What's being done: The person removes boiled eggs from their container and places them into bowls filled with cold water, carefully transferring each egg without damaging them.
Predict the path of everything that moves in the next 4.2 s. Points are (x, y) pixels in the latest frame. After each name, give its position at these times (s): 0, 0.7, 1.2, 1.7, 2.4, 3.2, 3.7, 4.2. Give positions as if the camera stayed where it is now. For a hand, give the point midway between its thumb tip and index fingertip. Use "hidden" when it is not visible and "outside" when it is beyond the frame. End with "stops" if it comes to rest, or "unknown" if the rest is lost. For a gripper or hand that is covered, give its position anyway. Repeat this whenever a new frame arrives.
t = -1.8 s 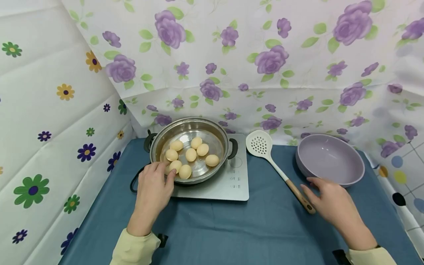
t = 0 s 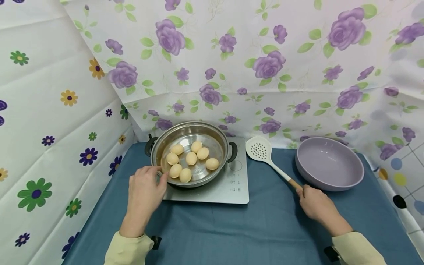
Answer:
white slotted spoon with wooden handle: (273, 165) (274, 164) (275, 162) (282, 155) (280, 142) (245, 134) (236, 134) (232, 140)
left hand: (164, 170) (151, 165) (153, 165) (156, 164) stops
right hand: (294, 191) (291, 187) (296, 186) (306, 183) (306, 169) (280, 149) (270, 144) (262, 142)

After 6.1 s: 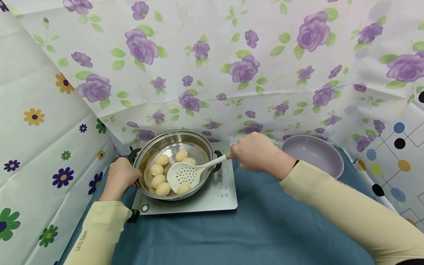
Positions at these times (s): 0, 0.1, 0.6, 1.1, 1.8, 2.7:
white slotted spoon with wooden handle: (205, 166) (205, 166) (204, 168) (204, 167) (215, 153) (237, 144)
light brown boiled egg: (184, 189) (183, 189) (179, 185) (177, 180) (187, 159) (209, 146)
right hand: (232, 158) (233, 159) (234, 160) (235, 158) (243, 154) (271, 150)

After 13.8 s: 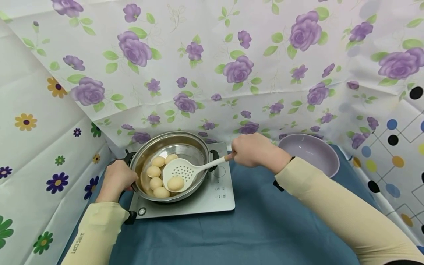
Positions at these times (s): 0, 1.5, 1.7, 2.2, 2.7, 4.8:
white slotted spoon with wooden handle: (202, 168) (219, 146) (226, 143) (245, 139) (261, 137) (322, 147)
light brown boiled egg: (176, 183) (190, 154) (198, 151) (216, 144) (231, 139) (292, 143)
right hand: (232, 159) (251, 147) (260, 145) (277, 143) (295, 142) (361, 159)

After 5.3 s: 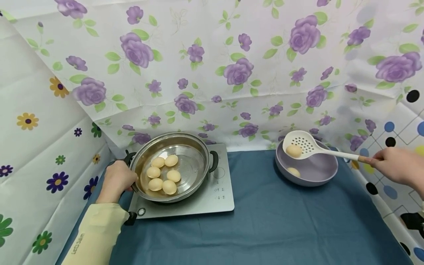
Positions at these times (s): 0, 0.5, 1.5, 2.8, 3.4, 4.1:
white slotted spoon with wooden handle: (323, 151) (322, 149) (324, 149) (308, 142) (268, 133) (227, 135)
light brown boiled egg: (293, 151) (294, 152) (294, 166) stops
right hand: (361, 164) (363, 162) (364, 160) (342, 158) (302, 145) (259, 143)

